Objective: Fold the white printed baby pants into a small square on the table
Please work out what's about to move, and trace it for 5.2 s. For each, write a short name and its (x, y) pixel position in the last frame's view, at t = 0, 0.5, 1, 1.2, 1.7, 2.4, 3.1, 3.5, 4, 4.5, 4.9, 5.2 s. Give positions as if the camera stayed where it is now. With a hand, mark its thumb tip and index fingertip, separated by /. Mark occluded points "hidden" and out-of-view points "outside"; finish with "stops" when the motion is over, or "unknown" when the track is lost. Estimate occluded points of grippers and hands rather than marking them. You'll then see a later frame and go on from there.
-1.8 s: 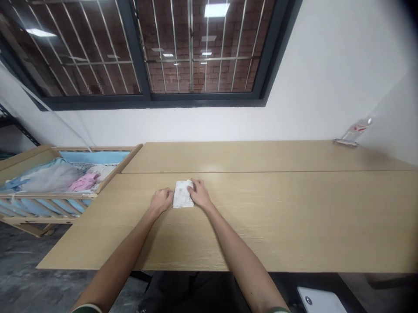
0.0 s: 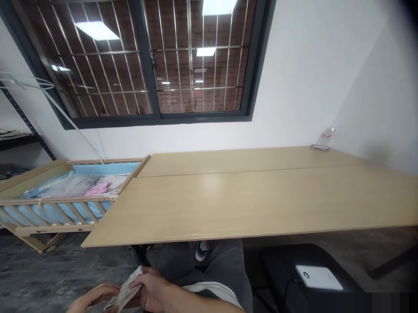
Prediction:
white printed baby pants: (128, 291) (130, 281) (126, 256) (149, 230) (193, 208) (195, 208) (194, 203) (193, 203) (192, 203) (181, 208) (174, 214) (172, 214)
right hand: (129, 283)/(129, 282) (119, 301)/(131, 271) (167, 226)/(165, 221) (190, 196)/(187, 188) (207, 180)/(206, 177) (209, 191)/(203, 186) (208, 179)/(210, 178) (208, 183)/(209, 183) (207, 179)/(209, 179) (188, 174)/(190, 172) (177, 179)/(178, 176) (176, 181)/(175, 179)

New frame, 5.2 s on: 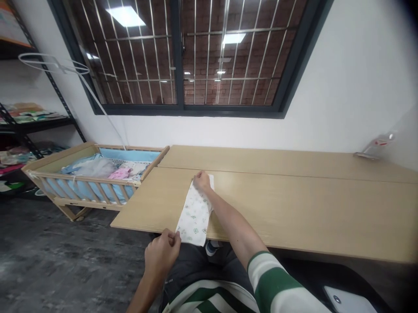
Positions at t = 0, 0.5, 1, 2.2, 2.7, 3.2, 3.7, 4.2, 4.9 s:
white printed baby pants: (195, 211) (198, 208) (198, 208) (198, 208) (218, 208) (226, 210) (219, 200) stops
left hand: (179, 232)/(175, 241) (192, 246)/(195, 232) (190, 247)/(196, 232) (221, 247)/(220, 227) (200, 247)/(217, 240) (212, 225)/(222, 221) (214, 179)/(215, 181) (230, 224)/(220, 211) (230, 228)/(220, 212)
right hand: (197, 177)/(196, 175) (173, 225)/(164, 211) (186, 202)/(181, 193) (217, 200)/(213, 201) (232, 245)/(221, 240) (243, 228)/(234, 225) (227, 183)/(225, 183) (213, 199)/(208, 184) (212, 194)/(207, 185)

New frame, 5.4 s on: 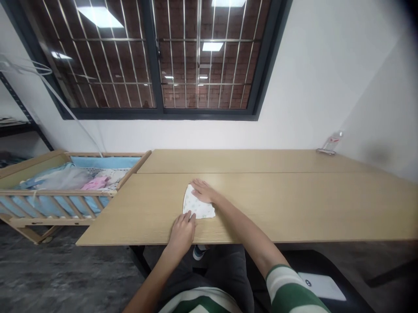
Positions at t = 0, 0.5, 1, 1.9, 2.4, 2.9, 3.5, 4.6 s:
white printed baby pants: (198, 203) (197, 200) (198, 194) (199, 193) (199, 193) (199, 193) (195, 191) (192, 197)
left hand: (192, 223)/(196, 216) (188, 211)/(190, 212) (189, 198)/(189, 199) (203, 200)/(199, 187) (199, 202)/(195, 188) (193, 202)/(195, 190) (185, 187)/(186, 188) (205, 217)/(196, 206)
right hand: (192, 191)/(191, 182) (204, 223)/(198, 204) (206, 191)/(206, 192) (197, 196)/(195, 187) (204, 196)/(205, 184) (207, 198)/(203, 188) (200, 194)/(206, 182) (189, 206)/(182, 201)

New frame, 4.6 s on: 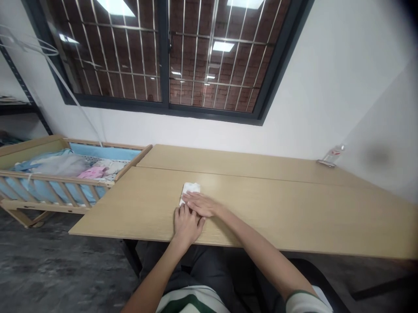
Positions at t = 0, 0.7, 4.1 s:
white printed baby pants: (191, 194) (191, 194) (164, 204)
left hand: (202, 216)/(194, 204) (192, 205)/(186, 199) unknown
right hand: (187, 204)/(180, 198) (200, 182)/(201, 174) (214, 174)/(208, 167)

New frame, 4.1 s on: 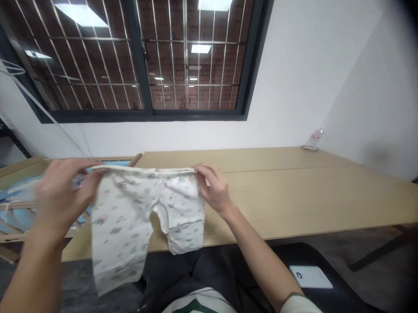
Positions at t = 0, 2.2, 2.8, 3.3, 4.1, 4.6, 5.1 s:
white printed baby pants: (149, 213) (188, 205) (179, 210) (165, 214) (160, 211) stops
right hand: (198, 175)/(191, 169) (203, 183)/(206, 182) (192, 169)/(195, 168) (170, 181)/(170, 178) (149, 243)/(139, 233) (167, 196)/(166, 188) (176, 186)/(175, 180)

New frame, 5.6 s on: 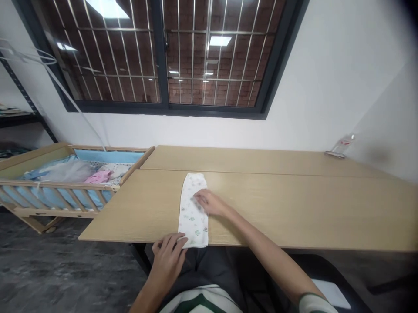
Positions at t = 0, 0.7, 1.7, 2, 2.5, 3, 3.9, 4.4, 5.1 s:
white printed baby pants: (194, 210) (199, 220) (200, 205) (198, 204) (198, 204) (198, 204) (200, 203) (200, 197) (201, 197)
left hand: (182, 246)/(189, 241) (179, 244)/(186, 241) (199, 194)/(194, 189) (209, 230)/(201, 217) (209, 235)/(204, 219) (209, 235)/(205, 218) (194, 215)/(193, 212) (191, 197)/(188, 196) (205, 204)/(196, 191)
right hand: (198, 198)/(193, 198) (211, 242)/(204, 241) (204, 187)/(205, 179) (186, 210)/(178, 197) (188, 209)/(182, 200) (191, 194)/(188, 185) (210, 208)/(206, 206) (209, 194)/(211, 191) (201, 202)/(201, 189)

